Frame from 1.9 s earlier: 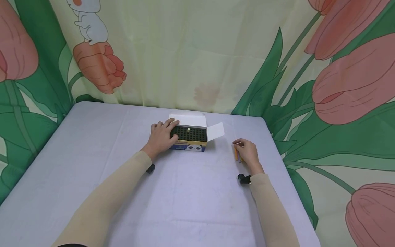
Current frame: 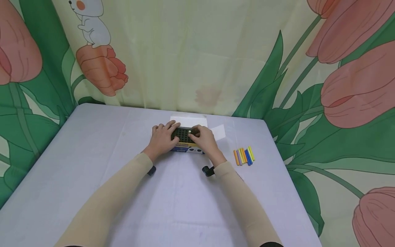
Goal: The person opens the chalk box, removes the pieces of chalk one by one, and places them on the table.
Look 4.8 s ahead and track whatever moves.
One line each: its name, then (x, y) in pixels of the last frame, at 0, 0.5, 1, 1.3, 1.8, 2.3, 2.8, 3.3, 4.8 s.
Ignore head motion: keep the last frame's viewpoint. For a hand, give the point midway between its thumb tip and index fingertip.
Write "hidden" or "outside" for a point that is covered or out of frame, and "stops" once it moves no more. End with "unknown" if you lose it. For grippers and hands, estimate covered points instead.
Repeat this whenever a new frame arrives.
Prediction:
pale cream chalk stick: (189, 132) (189, 132) (190, 132) (190, 131) (190, 130) (191, 129) (198, 127) (208, 126) (230, 134)
right hand: (193, 131) (191, 133) (191, 132) (192, 131) (192, 128) (194, 122) (198, 118) (209, 116) (232, 124)

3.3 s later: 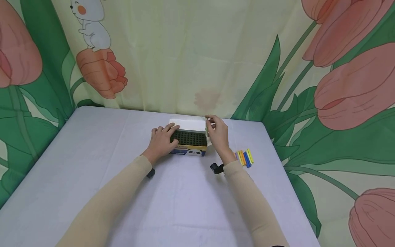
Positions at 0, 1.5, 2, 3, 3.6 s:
pale cream chalk stick: (207, 128) (229, 136) (230, 143) (231, 154) hidden
right hand: (208, 118) (231, 127) (232, 135) (233, 149) unknown

